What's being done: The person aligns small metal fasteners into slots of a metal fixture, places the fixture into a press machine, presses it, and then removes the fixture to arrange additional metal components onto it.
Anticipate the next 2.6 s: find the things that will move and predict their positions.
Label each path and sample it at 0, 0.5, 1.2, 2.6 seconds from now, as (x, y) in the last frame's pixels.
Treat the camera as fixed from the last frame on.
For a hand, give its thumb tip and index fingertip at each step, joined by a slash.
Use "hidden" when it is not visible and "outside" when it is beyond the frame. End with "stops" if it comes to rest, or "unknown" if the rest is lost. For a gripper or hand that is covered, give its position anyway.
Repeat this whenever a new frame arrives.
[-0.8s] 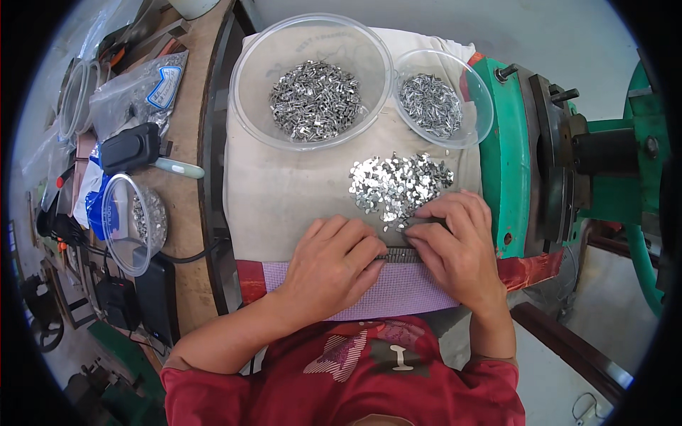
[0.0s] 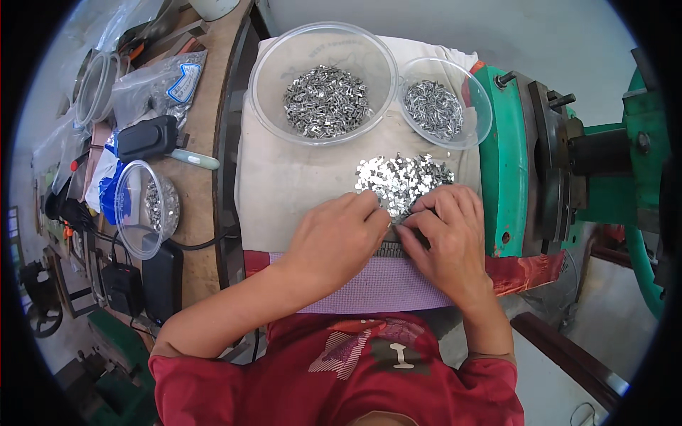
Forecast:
small silver metal fastener: hidden (408, 226) (412, 233) (430, 237)
left hand: (376, 236)/(378, 223) (376, 237)/(375, 231) (363, 228)/(364, 220) (382, 246)/(382, 237)
right hand: (407, 232)/(414, 226) (417, 237)/(421, 227) (420, 242)/(427, 234) (433, 240)/(440, 231)

